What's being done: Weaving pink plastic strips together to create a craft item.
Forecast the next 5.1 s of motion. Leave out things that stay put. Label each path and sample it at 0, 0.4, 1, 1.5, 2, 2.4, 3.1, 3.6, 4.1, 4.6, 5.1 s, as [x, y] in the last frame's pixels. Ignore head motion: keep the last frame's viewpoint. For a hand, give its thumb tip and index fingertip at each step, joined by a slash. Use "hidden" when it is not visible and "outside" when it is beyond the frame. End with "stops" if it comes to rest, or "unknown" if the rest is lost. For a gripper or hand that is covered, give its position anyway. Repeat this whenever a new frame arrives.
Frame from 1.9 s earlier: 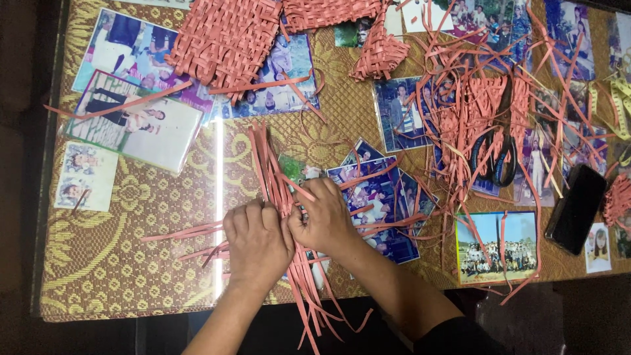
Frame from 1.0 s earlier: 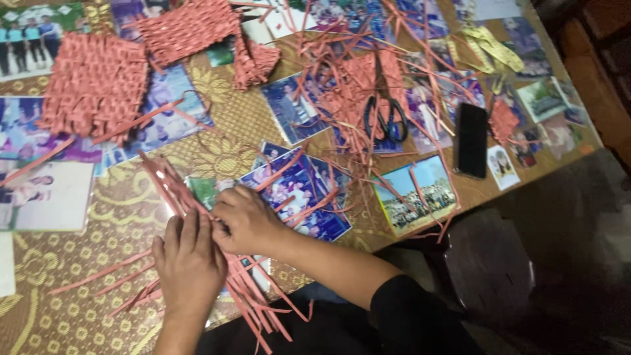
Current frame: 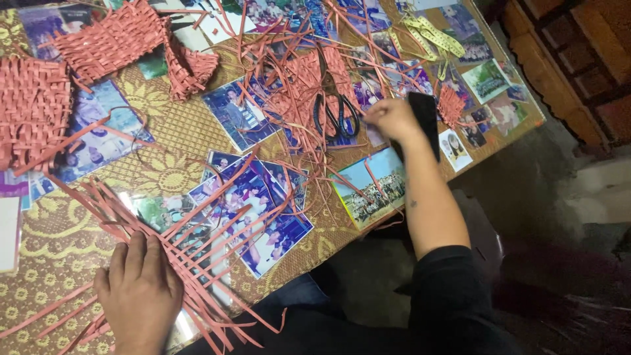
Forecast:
pink strip lattice with long loose ends: [168, 251] [169, 251] [173, 250] [175, 266] [182, 265] stops
single long pink plastic strip: [373, 106] [384, 97] [416, 68] [273, 184] [287, 205] [293, 228] [303, 240] [182, 194] [145, 189] [136, 191] [139, 192]
left hand: [166, 264]/[153, 237] [169, 263]/[154, 234] [171, 262]/[157, 233] [170, 260]/[159, 235] [170, 254]/[163, 239] [167, 253]/[159, 235] [168, 259]/[166, 234] stops
right hand: [368, 117]/[366, 116] [380, 106]/[386, 105] [399, 83]/[401, 76] [247, 168]/[236, 159] [273, 188]/[256, 181] [268, 202]/[285, 194] [188, 219]/[186, 222] [160, 205]/[151, 201] [111, 183]/[105, 171] [115, 199]/[91, 174] [108, 191]/[116, 181]

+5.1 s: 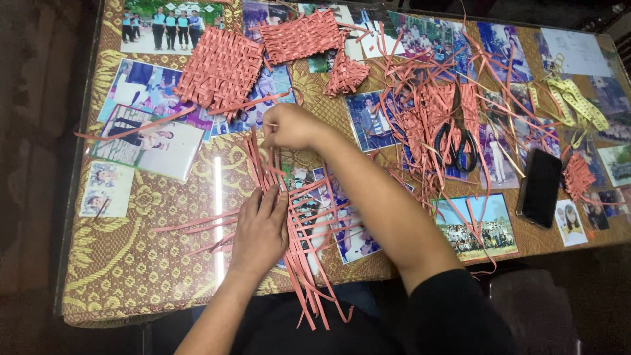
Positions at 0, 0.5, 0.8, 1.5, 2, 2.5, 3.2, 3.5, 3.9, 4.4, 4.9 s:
single long pink plastic strip: [272, 156] [282, 200] [288, 207] [295, 216] [298, 220] [299, 218] [296, 218] hidden hidden hidden hidden
left hand: [285, 215]/[286, 195] [290, 217]/[279, 188] [289, 217]/[284, 195] [290, 218]/[273, 200] [268, 189]/[253, 171] [268, 172]/[258, 157] [269, 179]/[270, 174] [267, 192]/[269, 186] [271, 196]/[266, 188] [270, 198]/[267, 196] [270, 200]/[268, 195]
right hand: [263, 146]/[269, 141] [284, 204]/[283, 199] [296, 163]/[294, 170] [291, 184]/[290, 183] [288, 187]/[288, 185] [289, 189]/[290, 186] [291, 187]/[292, 186] [289, 184]/[292, 185] [291, 185]/[292, 186] [297, 188]/[297, 189] [291, 184]/[291, 186]

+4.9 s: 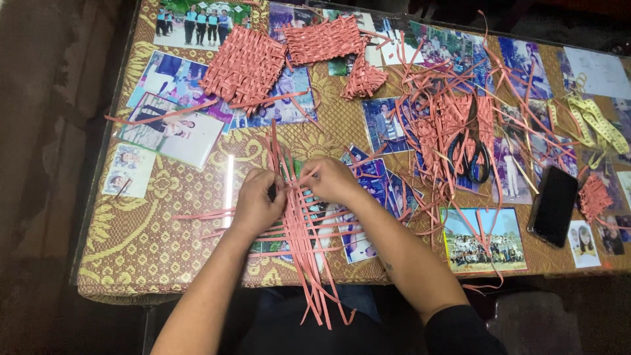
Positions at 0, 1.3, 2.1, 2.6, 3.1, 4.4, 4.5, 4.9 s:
left hand: [281, 194]/[279, 190] [278, 166]/[272, 163] [278, 189]/[277, 184] [275, 194]/[273, 192] [274, 193]/[280, 192] [281, 187]/[288, 173] [271, 179]/[277, 166] [281, 172]/[277, 175]

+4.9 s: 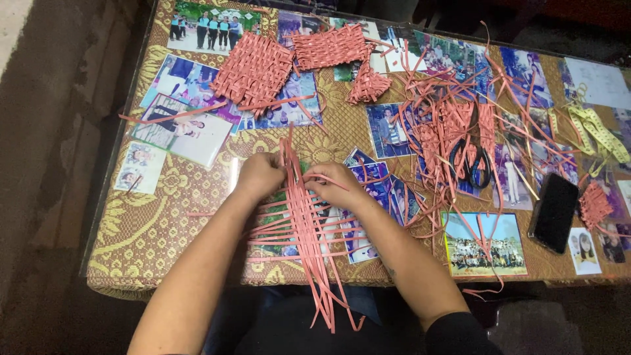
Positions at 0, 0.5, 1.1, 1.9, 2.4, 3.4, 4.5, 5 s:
left hand: [286, 172]/[282, 175] [279, 187]/[280, 176] [280, 192]/[285, 186] [286, 194]/[279, 192] [280, 194]/[274, 173] [306, 215]/[288, 193] stops
right hand: [306, 188]/[304, 183] [306, 185]/[305, 181] [307, 183]/[305, 180] [306, 183]/[306, 181] [307, 184]/[307, 182] [327, 178]/[329, 178] [320, 172]/[325, 183] [314, 171]/[321, 180]

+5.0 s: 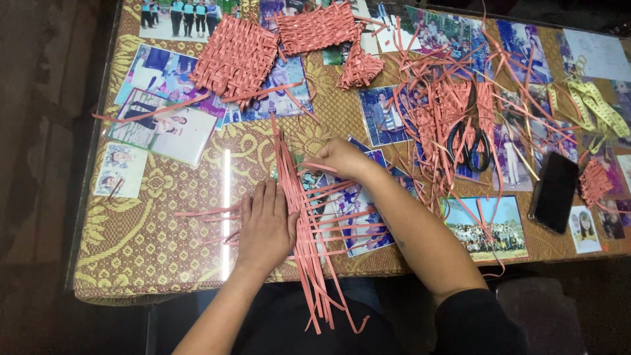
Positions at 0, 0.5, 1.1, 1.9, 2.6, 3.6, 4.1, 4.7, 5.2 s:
right hand: [305, 164]/[313, 173] [296, 175]/[303, 181] [304, 179]/[307, 181] [301, 178]/[299, 177] [306, 179]/[306, 178] [305, 186]/[306, 181] [308, 177]/[314, 183] [304, 181]/[307, 181] [307, 185]/[310, 187]

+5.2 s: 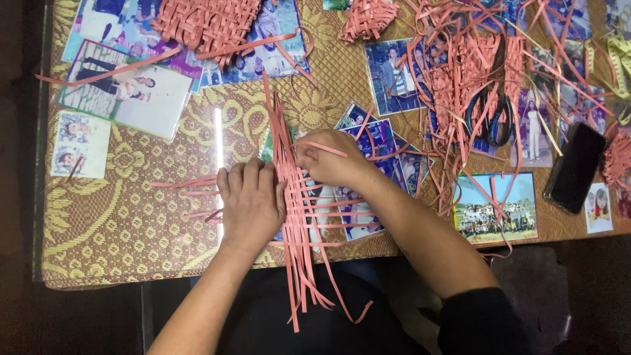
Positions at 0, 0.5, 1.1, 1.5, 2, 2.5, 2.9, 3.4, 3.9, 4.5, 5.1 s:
left hand: [286, 183]/[270, 166] [285, 185]/[269, 167] [288, 178]/[271, 166] [289, 179]/[272, 175] [288, 178]/[271, 176] [287, 198]/[289, 195] [276, 223]/[285, 212] [279, 223]/[287, 215] [286, 247]/[292, 221] [285, 244]/[291, 220] [281, 227]/[288, 225]
right hand: [301, 162]/[305, 163] [295, 171]/[295, 159] [296, 168]/[297, 162] [298, 165]/[300, 166] [308, 172]/[309, 165] [309, 220]/[308, 212] [311, 219]/[305, 216] [311, 217]/[305, 218] [312, 242]/[314, 233] [308, 233]/[310, 232] [310, 224]/[312, 220]

